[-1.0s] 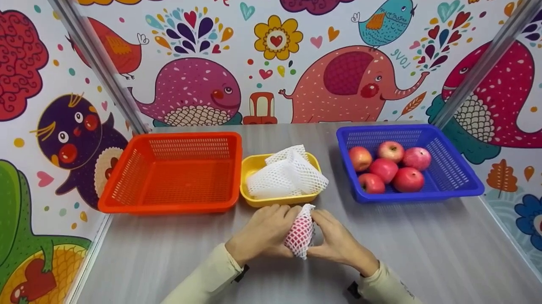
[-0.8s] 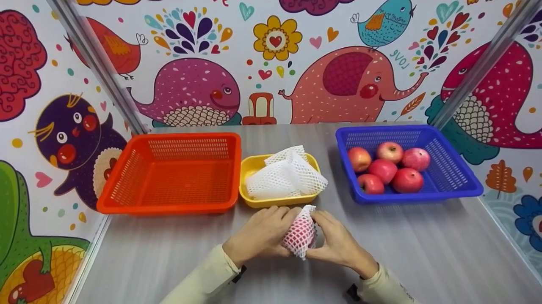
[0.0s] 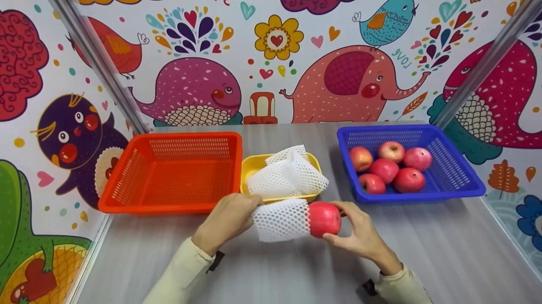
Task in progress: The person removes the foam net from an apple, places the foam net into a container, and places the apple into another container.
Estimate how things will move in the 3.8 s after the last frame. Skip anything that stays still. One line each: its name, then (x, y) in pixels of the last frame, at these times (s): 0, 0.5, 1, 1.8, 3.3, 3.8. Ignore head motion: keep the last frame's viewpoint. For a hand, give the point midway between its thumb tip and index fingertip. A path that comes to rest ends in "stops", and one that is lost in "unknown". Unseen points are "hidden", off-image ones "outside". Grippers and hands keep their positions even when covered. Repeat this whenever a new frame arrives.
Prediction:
red apple: (323, 220) (326, 221) (328, 221) (330, 221) (394, 176) hidden
white foam net: (281, 220) (259, 175) (269, 159) (274, 167) (262, 164) (262, 164)
left hand: (255, 213) (239, 176) (244, 161) (256, 192) (253, 218) unknown
right hand: (324, 223) (328, 224) (331, 225) (332, 225) (395, 179) unknown

